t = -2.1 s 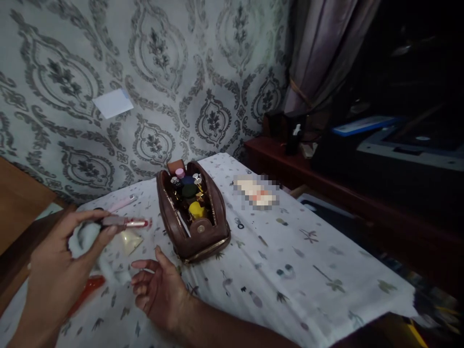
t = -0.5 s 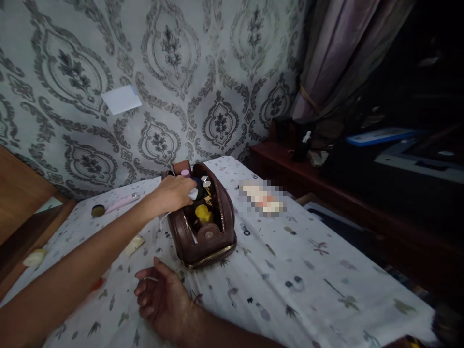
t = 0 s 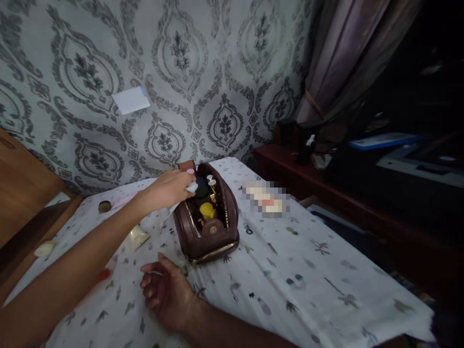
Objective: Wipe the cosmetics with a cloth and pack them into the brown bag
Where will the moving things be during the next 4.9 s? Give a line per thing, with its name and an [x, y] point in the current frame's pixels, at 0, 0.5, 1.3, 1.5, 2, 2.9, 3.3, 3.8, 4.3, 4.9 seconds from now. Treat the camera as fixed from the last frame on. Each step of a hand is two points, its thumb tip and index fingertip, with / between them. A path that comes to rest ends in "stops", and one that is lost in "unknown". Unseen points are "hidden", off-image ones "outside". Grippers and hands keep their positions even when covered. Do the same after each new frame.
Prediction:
white cloth: [191, 188] [195, 195] [197, 195] [197, 195] [178, 167] [46, 316] [32, 331] [33, 331] [92, 325] [88, 303]
gold cosmetic bottle: hidden [49, 316] [49, 316] [49, 316] [49, 316] [49, 316] [49, 316] [47, 303] [111, 297] [118, 292]
left hand: [193, 191]/[191, 190] [187, 207]/[187, 200] [189, 200]/[191, 197] [189, 199]/[192, 196] [192, 168]/[185, 169] [61, 304]/[52, 294] [45, 320]/[45, 308] [39, 325]/[50, 303] [97, 325]/[109, 293] [101, 288]/[108, 283]
right hand: [160, 253]/[145, 269] [160, 252]/[146, 268] [160, 253]/[146, 268] [160, 253]/[146, 268] [161, 252]/[147, 267] [138, 266]/[135, 273] [109, 297]/[116, 301] [77, 329]/[87, 333] [99, 299]/[106, 286] [106, 300]/[117, 291]

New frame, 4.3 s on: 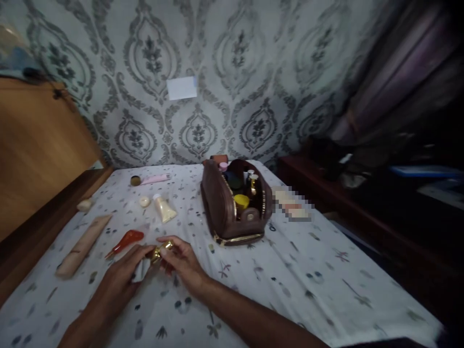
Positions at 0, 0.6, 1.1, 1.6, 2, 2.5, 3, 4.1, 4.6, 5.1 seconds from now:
white cloth: [141, 270] [140, 252] [144, 243] [157, 239] [167, 248] [161, 275] [166, 265] hidden [150, 251] [153, 250]
gold cosmetic bottle: [161, 251] [168, 248] [170, 244] [176, 241] [170, 251] [172, 242] [171, 234] [157, 245] [160, 244] [161, 240]
left hand: [144, 271]/[153, 249] [150, 243]/[152, 242] [153, 235]/[156, 238] [166, 233]/[169, 224] [181, 231]/[178, 225] [162, 225]/[167, 229] [165, 250]/[162, 243] unknown
right hand: [161, 248]/[156, 243] [171, 250]/[165, 248] [174, 248]/[166, 241] [166, 252]/[168, 244] [164, 257]/[161, 249] [164, 255]/[164, 248] [162, 253]/[164, 239] [160, 260]/[161, 248] [165, 258]/[160, 241] [164, 254]/[162, 240]

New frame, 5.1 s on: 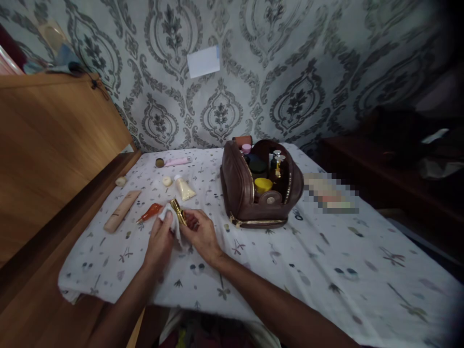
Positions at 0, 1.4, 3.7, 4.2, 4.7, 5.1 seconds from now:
white cloth: [171, 220] [157, 242] hidden [252, 140] [262, 164] [260, 169]
gold cosmetic bottle: [178, 213] [176, 222] hidden [262, 150] hidden hidden
left hand: [171, 210]/[176, 206] [164, 211]/[165, 216] unknown
right hand: [181, 225]/[180, 214] [178, 228]/[175, 220] [205, 228]/[205, 219] [204, 239]/[196, 234] stops

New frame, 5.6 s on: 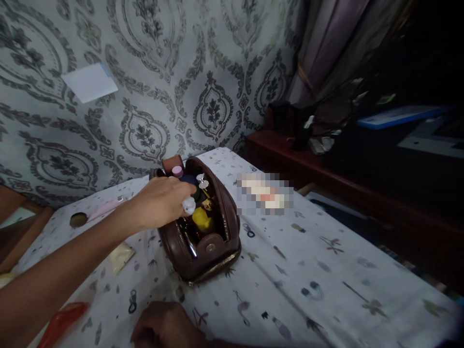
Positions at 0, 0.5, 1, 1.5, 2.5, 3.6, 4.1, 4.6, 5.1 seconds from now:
white cloth: [188, 205] [161, 177] [102, 300] outside outside [77, 331] [83, 329] [90, 333] [95, 319]
orange perfume bottle: [62, 323] [62, 323] [62, 323] [62, 323] [123, 316] [123, 295] [128, 293] [132, 289] [137, 288]
left hand: [185, 210]/[186, 202] [174, 172]/[166, 187] [119, 287]/[124, 299] outside/[106, 340] [65, 345]/[87, 310] [69, 310]/[87, 279] [83, 306]/[99, 284] [85, 310]/[102, 274] [103, 305]/[109, 275]
right hand: [140, 347]/[126, 340] [139, 346]/[124, 343] outside outside outside/[85, 337] outside/[112, 294] outside/[117, 302] [94, 342]/[117, 302] [92, 341]/[108, 318]

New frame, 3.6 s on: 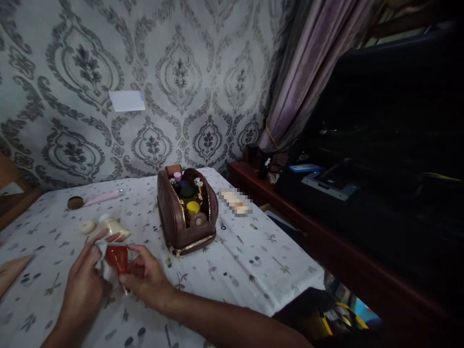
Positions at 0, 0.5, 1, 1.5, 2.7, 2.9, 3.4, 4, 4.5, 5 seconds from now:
white cloth: [104, 261] [103, 265] [110, 267] [111, 262] [70, 242] [68, 243] [67, 243] [97, 248] [110, 269] [107, 276]
orange perfume bottle: [118, 263] [120, 264] [129, 258] [133, 258] [71, 225] [69, 225] [68, 227] [116, 246] [131, 249] [131, 249]
left hand: [105, 242]/[110, 233] [108, 247]/[114, 240] [111, 248]/[119, 232] [121, 250]/[123, 235] [43, 227]/[49, 221] [45, 231]/[46, 221] [36, 230]/[47, 222] [109, 232]/[112, 224] [117, 236]/[129, 225] [114, 236]/[135, 229]
right hand: [112, 284]/[123, 249] [113, 286]/[124, 256] [125, 260]/[128, 253] [121, 262]/[122, 260] unknown

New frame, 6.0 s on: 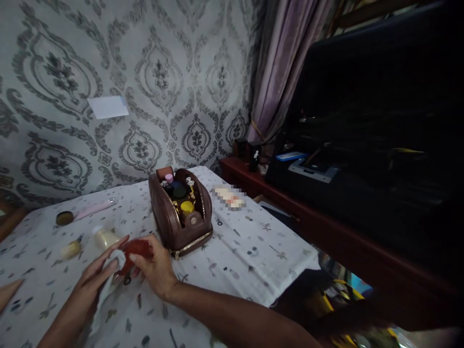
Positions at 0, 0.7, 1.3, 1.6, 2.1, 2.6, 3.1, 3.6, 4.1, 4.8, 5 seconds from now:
white cloth: [110, 276] [104, 274] [112, 270] [114, 267] [117, 262] [133, 250] [128, 252] [125, 252] [126, 255] [103, 260] [106, 256]
orange perfume bottle: [133, 253] [135, 258] [126, 263] [129, 261] [135, 254] [134, 252] [130, 249] [129, 253] [131, 252] [118, 269] [124, 265]
left hand: [121, 254]/[127, 240] [119, 264]/[121, 246] [108, 244]/[111, 239] unknown
right hand: [126, 257]/[133, 247] [127, 264]/[133, 254] [131, 263]/[132, 260] [132, 268]/[134, 261] [143, 249]/[137, 252] [138, 251]/[139, 248] [136, 252]/[138, 252] [132, 254]/[134, 252] [130, 258]/[135, 252] [123, 269]/[124, 265] [120, 275]/[128, 263]

